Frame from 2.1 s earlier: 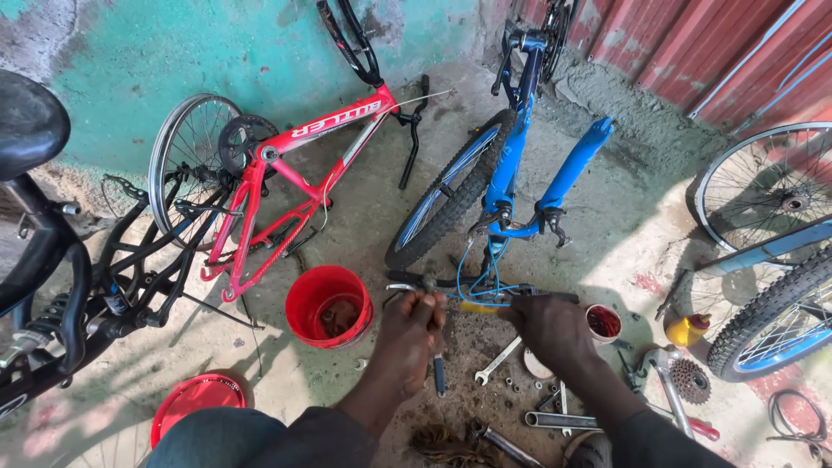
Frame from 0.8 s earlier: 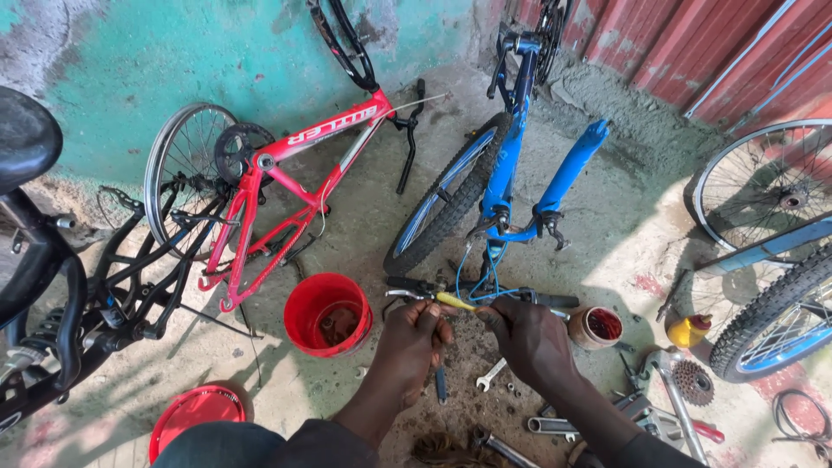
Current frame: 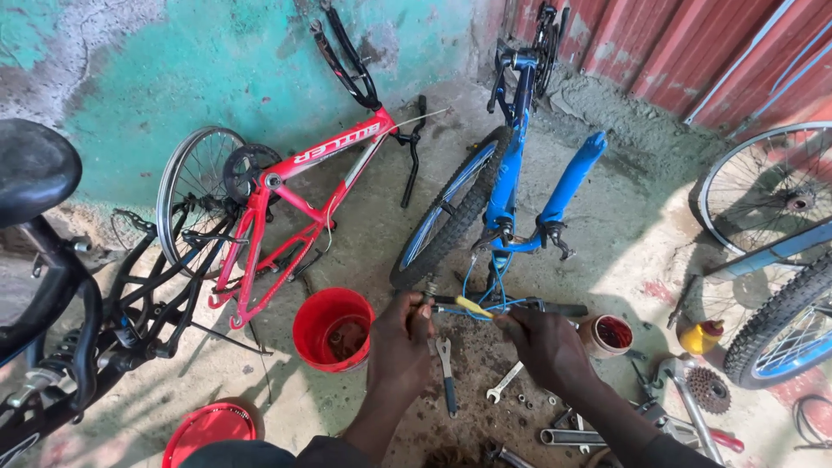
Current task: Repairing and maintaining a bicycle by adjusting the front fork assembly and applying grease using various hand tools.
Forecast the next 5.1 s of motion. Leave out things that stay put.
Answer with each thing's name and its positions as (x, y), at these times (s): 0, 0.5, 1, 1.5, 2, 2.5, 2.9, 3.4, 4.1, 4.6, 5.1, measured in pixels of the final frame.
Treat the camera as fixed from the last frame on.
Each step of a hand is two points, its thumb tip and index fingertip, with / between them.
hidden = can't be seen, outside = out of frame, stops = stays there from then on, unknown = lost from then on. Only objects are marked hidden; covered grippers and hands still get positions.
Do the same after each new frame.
metal axle with cone nut: (429, 290) (415, 304) (404, 316) (378, 322) (421, 350) (440, 344) (465, 353) (429, 309) (443, 305) (449, 295) (460, 315)
yellow toothbrush: (473, 307) (460, 308) (458, 371) (379, 359) (328, 351) stops
dirty brown rag: (452, 459) (452, 459) (452, 459) (452, 459) (451, 441) (440, 451) (458, 444) (453, 405) (467, 415) (475, 417) (462, 376)
left hand: (424, 312)/(431, 305) (434, 331)/(436, 312) (404, 331)/(402, 322) (384, 322)/(387, 326) (424, 352)/(423, 357) (446, 353)/(442, 353) (485, 382)/(478, 361) (450, 328)/(448, 322) (443, 315)/(445, 331) (442, 316)/(457, 307) (486, 352)/(471, 306)
right hand: (503, 322)/(510, 337) (482, 323)/(491, 348) (491, 386)/(493, 405) (395, 377)/(393, 374) outside/(490, 463) (469, 423)/(464, 429) (519, 354)/(497, 366) (520, 354)/(509, 347) (525, 332)/(515, 337) (532, 348)/(527, 354) (479, 363)/(467, 349)

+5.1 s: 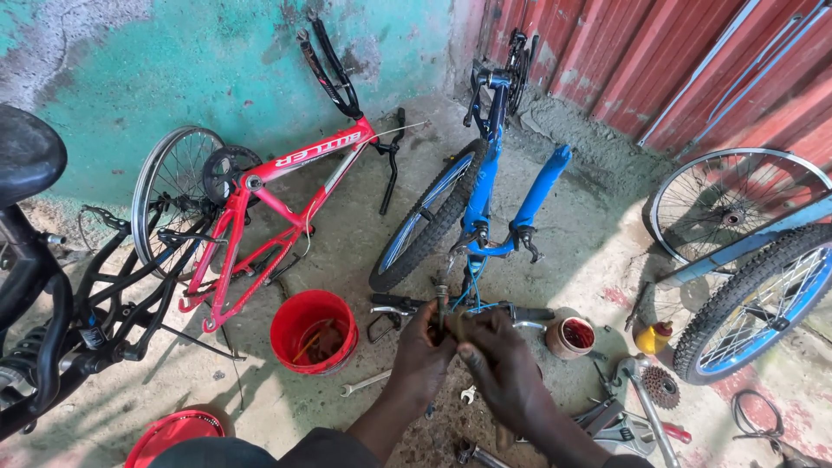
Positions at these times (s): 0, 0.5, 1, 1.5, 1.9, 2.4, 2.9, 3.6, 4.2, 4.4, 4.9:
metal axle with cone nut: (441, 307) (448, 309) (455, 326) (454, 341) (433, 307) (443, 317) (447, 319) (464, 322) (468, 329) stops
dirty brown rag: (460, 330) (466, 385) (489, 326) (472, 386) (498, 393) (539, 341) (504, 367) (492, 328) (485, 344) (482, 347) (502, 376)
left hand: (466, 341)/(452, 298) (467, 353)/(457, 304) (478, 351)/(484, 315) (448, 320)/(471, 306) (424, 304)/(416, 280) (450, 323)/(459, 309) (436, 317)/(445, 320) (460, 327)/(457, 332) (462, 332)/(457, 339) (466, 331)/(459, 341) (465, 330)/(467, 343)
right hand: (462, 346)/(449, 337) (469, 332)/(470, 348) (478, 326)/(471, 312) (480, 324)/(463, 339) (488, 328)/(492, 344) (516, 323)/(521, 341) (518, 303)/(503, 303) (486, 325)/(485, 313) (483, 336)/(476, 301) (486, 336)/(487, 329) (483, 340)/(490, 336)

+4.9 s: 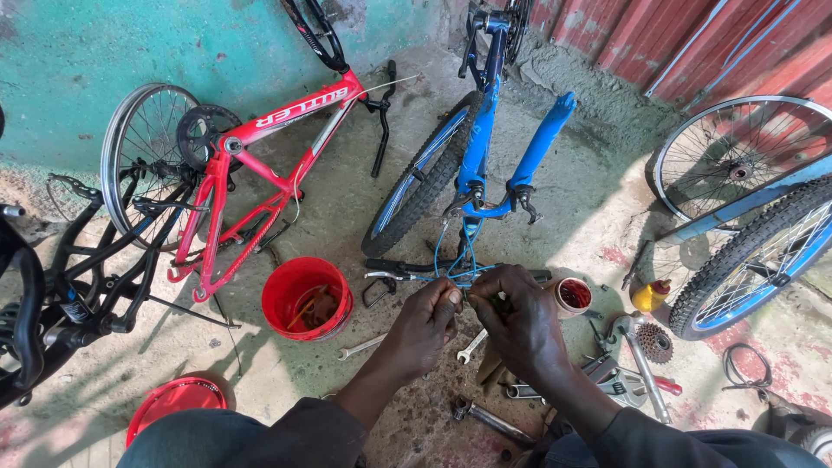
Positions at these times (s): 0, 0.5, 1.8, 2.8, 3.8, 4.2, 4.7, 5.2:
metal axle with cone nut: (464, 295) (464, 295) (472, 286) (491, 318) (512, 299) (517, 299) (519, 308) (506, 313)
dirty brown rag: (494, 344) (472, 335) (497, 331) (476, 327) (483, 327) (500, 327) (476, 352) (509, 334)
left hand: (458, 296)/(459, 309) (459, 300)/(455, 307) (436, 289)/(446, 290) (448, 304)/(461, 317) (454, 292)/(472, 304) (464, 298)/(468, 304) (469, 305)/(483, 283) (468, 314)/(483, 303)
right hand: (476, 305)/(483, 302) (473, 304)/(477, 303) (520, 303)/(532, 290) (463, 307)/(461, 301) (471, 302)/(470, 292) (477, 309)/(475, 301) (477, 314)/(483, 301) (482, 312)/(474, 300)

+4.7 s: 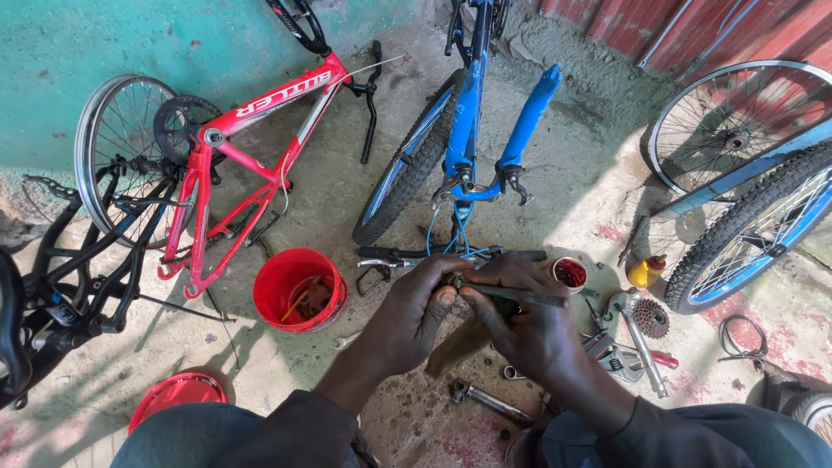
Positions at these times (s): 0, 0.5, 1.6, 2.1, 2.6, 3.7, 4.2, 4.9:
metal axle with cone nut: (507, 292) (493, 298) (512, 299) (515, 292) (527, 262) (462, 240) (454, 222) (398, 274)
dirty brown rag: (465, 338) (498, 319) (497, 339) (476, 337) (518, 293) (453, 391) stops
thin screwdriver with dark handle: hidden hidden hidden hidden hidden hidden (496, 257) (439, 294)
left hand: (455, 291)/(470, 268) (455, 301)/(471, 289) (449, 303)/(458, 275) (478, 303)/(477, 277) (483, 282)/(486, 256) (448, 271)/(455, 270) (421, 257)/(437, 260) (387, 260)/(401, 266)
right hand: (464, 300)/(470, 286) (469, 298)/(461, 286) (471, 312)/(471, 299) (485, 298)/(481, 291) (493, 275)/(490, 273) (517, 343)/(518, 357) (510, 263)/(495, 254) (458, 332)/(438, 293)

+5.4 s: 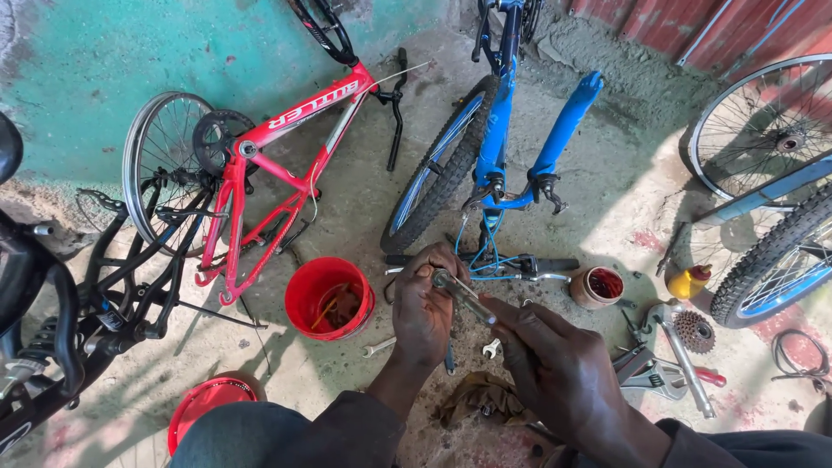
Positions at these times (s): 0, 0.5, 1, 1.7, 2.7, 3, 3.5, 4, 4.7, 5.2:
metal axle with cone nut: (463, 294) (471, 300) (473, 314) (512, 263) (489, 287) (450, 296) (464, 227) (475, 266) (496, 278) (495, 279)
thin screwdriver with dark handle: (494, 322) (496, 325) (491, 300) (548, 296) (534, 314) (526, 306) (531, 302) (522, 308) (524, 312) (529, 310)
left hand: (429, 274)/(442, 281) (430, 278)/(445, 282) (439, 279)/(453, 299) (460, 270)/(466, 259) (430, 260)/(457, 281) (420, 250)/(458, 279) (437, 259)/(448, 272) (436, 276)/(453, 265) (442, 280)/(457, 265) (444, 284)/(460, 279)
right hand: (505, 336)/(487, 301) (501, 341)/(487, 310) (515, 326)/(491, 298) (536, 304)/(513, 280) (521, 319)/(501, 314) (521, 317)/(495, 293) (524, 309)/(504, 285) (513, 314)/(493, 290) (513, 320)/(494, 293) (516, 322)/(501, 303)

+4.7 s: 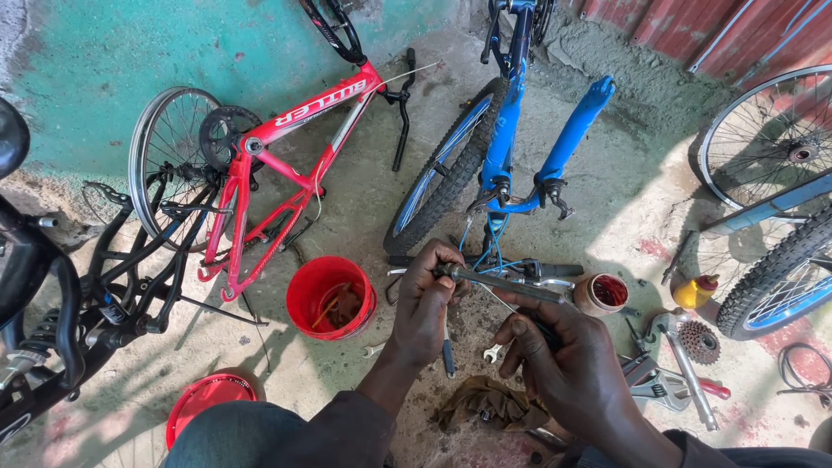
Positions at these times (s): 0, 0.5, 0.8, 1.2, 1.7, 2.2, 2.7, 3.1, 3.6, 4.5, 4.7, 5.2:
metal axle with cone nut: (501, 283) (500, 285) (497, 290) (519, 278) (510, 289) (501, 298) (517, 289) (504, 303) (501, 293) (503, 303) (503, 301) (512, 306)
left hand: (446, 284)/(461, 269) (448, 288)/(464, 283) (449, 291)/(468, 292) (452, 270)/(466, 265) (446, 267)/(462, 283) (443, 277)/(468, 274) (452, 270)/(464, 273) (445, 266)/(466, 287) (450, 286)/(463, 279) (443, 263)/(462, 289) (443, 264)/(466, 286) (448, 267)/(462, 274)
right hand: (516, 327)/(498, 299) (520, 329)/(505, 309) (524, 326)/(510, 325) (524, 327)/(510, 292) (523, 327)/(508, 319) (523, 328)/(510, 330) (525, 327)/(510, 306) (524, 330)/(508, 319) (523, 331)/(501, 301) (521, 329)/(500, 298) (526, 330)/(510, 329) (533, 331)/(502, 297)

